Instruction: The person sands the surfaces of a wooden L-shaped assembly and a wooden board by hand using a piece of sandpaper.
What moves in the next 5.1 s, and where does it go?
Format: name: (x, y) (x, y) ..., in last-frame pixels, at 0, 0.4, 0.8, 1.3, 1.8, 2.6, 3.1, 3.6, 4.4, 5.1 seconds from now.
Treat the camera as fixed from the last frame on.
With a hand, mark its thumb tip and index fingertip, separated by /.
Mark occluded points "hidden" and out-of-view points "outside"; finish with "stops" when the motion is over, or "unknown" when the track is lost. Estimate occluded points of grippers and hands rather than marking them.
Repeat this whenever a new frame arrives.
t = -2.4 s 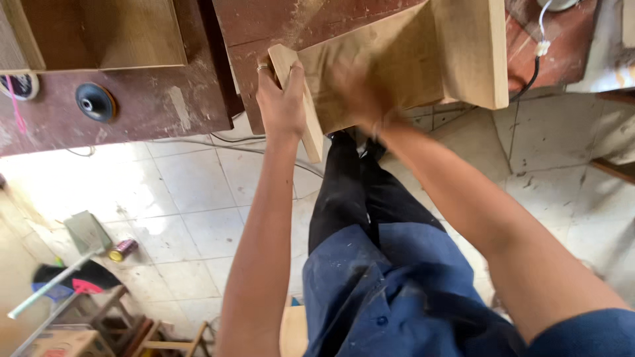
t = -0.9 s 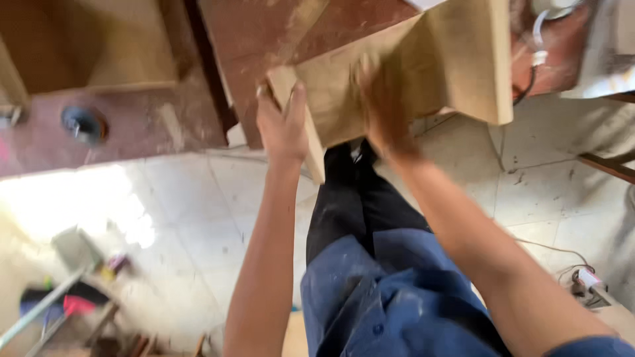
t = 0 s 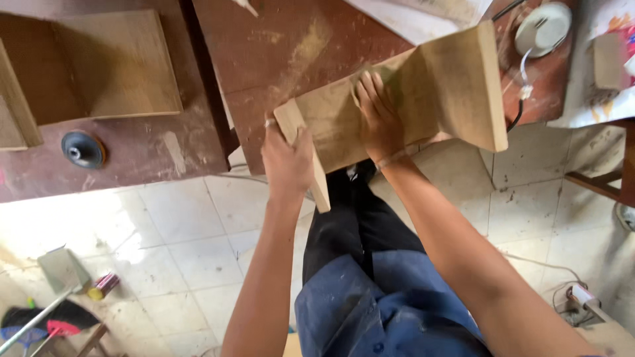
U-shaped wooden assembly: (382, 107) (379, 108) (374, 113) (378, 113) (381, 107) (374, 111) (370, 108) (369, 110) (378, 110) (373, 116)
piece of sandpaper: (371, 87) (372, 99) (363, 115) (348, 108) (346, 98) (348, 130) (327, 103) (335, 139) (396, 135) (412, 117)
left hand: (300, 131)/(285, 120) (301, 131)/(295, 134) (301, 125)/(278, 111) (303, 128)/(289, 124) (304, 126)/(291, 123) (302, 126)/(278, 110) (303, 122)/(288, 123) (300, 124)/(285, 117) (306, 126)/(295, 127) (303, 126)/(291, 125)
right hand: (362, 110)/(359, 89) (364, 114)/(361, 92) (350, 127)/(342, 105) (339, 125)/(331, 104) (343, 123)/(331, 98) (340, 137)/(330, 118) (311, 145)/(306, 115) (326, 150)/(314, 129) (390, 137)/(380, 115) (403, 126)/(398, 104)

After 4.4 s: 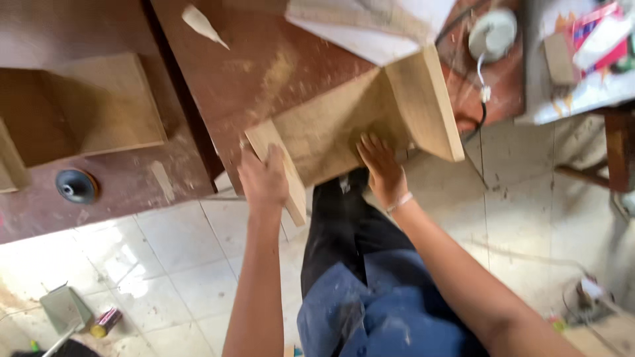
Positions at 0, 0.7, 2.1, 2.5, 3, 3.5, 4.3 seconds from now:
U-shaped wooden assembly: (344, 124) (340, 130) (331, 109) (344, 118) stops
piece of sandpaper: (371, 145) (382, 127) (385, 115) (389, 116) (368, 65) (363, 56) (360, 61)
left hand: (277, 145)/(269, 146) (274, 145)/(264, 145) (265, 138)/(230, 108) (345, 110)/(322, 77) (339, 95)/(328, 57) (340, 94)/(327, 59) (340, 89)/(330, 53)
right hand: (366, 148)/(353, 128) (376, 136)/(367, 116) (395, 126)/(380, 107) (385, 127)/(383, 103) (382, 76)/(374, 51) (371, 70)/(366, 53) (373, 70)/(363, 54)

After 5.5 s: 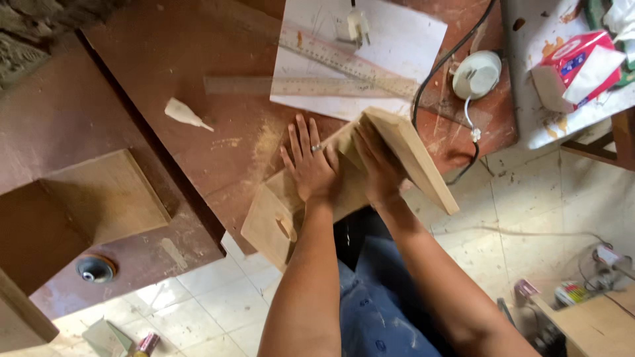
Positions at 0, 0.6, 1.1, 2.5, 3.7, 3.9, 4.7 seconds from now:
piece of sandpaper: (365, 144) (374, 147) (388, 172) (351, 142) (479, 280) (501, 293) (608, 229)
left hand: (331, 147)/(312, 119) (331, 149)/(313, 120) (331, 146)/(312, 117) (332, 149)/(313, 120) (338, 145)/(312, 126) (398, 191)/(395, 191) (421, 240)/(426, 230)
right hand: (367, 148)/(354, 129) (374, 160)/(359, 140) (388, 172)/(374, 155) (369, 146)/(353, 129) (479, 287)/(475, 264) (501, 303)/(497, 282) (621, 239)/(610, 218)

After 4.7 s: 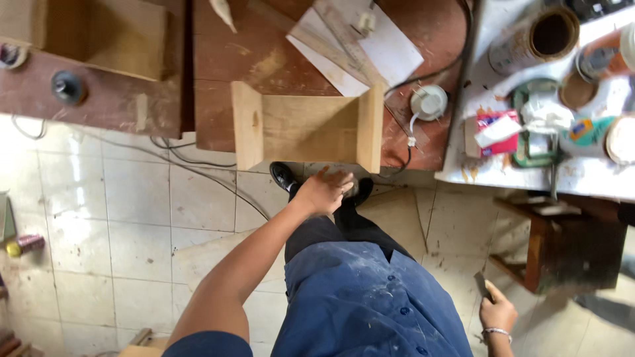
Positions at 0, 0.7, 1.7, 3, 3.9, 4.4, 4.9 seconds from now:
piece of sandpaper: (483, 288) (487, 282) (461, 207) (371, 129) (358, 93) (360, 103) (373, 167)
left hand: (340, 190)/(347, 183) (294, 119)/(286, 100) (254, 198)/(226, 180) (387, 151)/(364, 109) (380, 153)/(359, 118) (384, 154)/(362, 110) (380, 165)/(363, 132)
right hand: (488, 298)/(488, 280) (491, 289)/(489, 268) (465, 220)/(466, 207) (376, 144)/(371, 110) (370, 120)/(354, 88) (375, 129)/(361, 98) (388, 161)/(367, 149)

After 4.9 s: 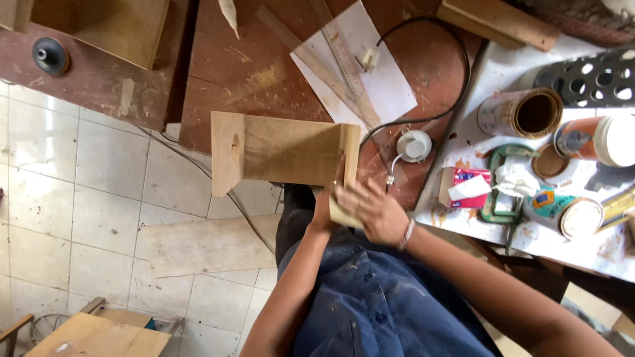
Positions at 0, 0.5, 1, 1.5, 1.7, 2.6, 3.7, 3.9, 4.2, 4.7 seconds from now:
U-shaped wooden assembly: (288, 152) (286, 151) (294, 144) (292, 143) (291, 140) (294, 142) (290, 140) stops
piece of sandpaper: (342, 210) (343, 200) (359, 127) (351, 113) (355, 125) (381, 168) (371, 119) (358, 115) (366, 116) (365, 125)
left hand: (354, 199)/(344, 165) (346, 196)/(339, 176) (356, 198)/(349, 169) (367, 178)/(343, 142) (360, 167)/(344, 134) (366, 164)/(355, 169) (361, 167)/(351, 139) (360, 163)/(351, 138) stops
right hand: (358, 207)/(340, 192) (361, 197)/(341, 188) (355, 135)/(349, 114) (347, 118)/(361, 135) (356, 139)/(353, 124) (393, 184)/(373, 161) (375, 117)/(372, 113) (353, 118)/(357, 123) (366, 120)/(374, 129) (365, 130)/(371, 108)

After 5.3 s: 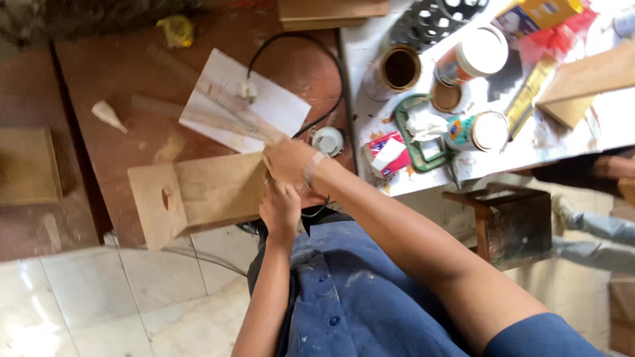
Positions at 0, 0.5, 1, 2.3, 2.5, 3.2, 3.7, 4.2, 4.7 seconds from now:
U-shaped wooden assembly: (216, 190) (215, 191) (211, 198) (213, 188) (213, 188) (213, 188) (212, 192) (209, 193) (204, 196)
piece of sandpaper: (270, 154) (363, 209) (324, 154) (308, 114) stops
black and orange round sanding pad: outside outside outside outside (8, 259) (311, 217) (339, 164) (274, 175) (273, 174)
left hand: (283, 183)/(272, 173) (273, 154)/(266, 146) (278, 179)/(267, 155) outside (16, 262)/(10, 253) (307, 227)/(289, 197) (280, 193)/(265, 163) (281, 198)/(273, 200) (279, 201)/(273, 199)
right hand: (274, 168)/(282, 171) (362, 195)/(360, 194) (340, 143)/(339, 141) unknown

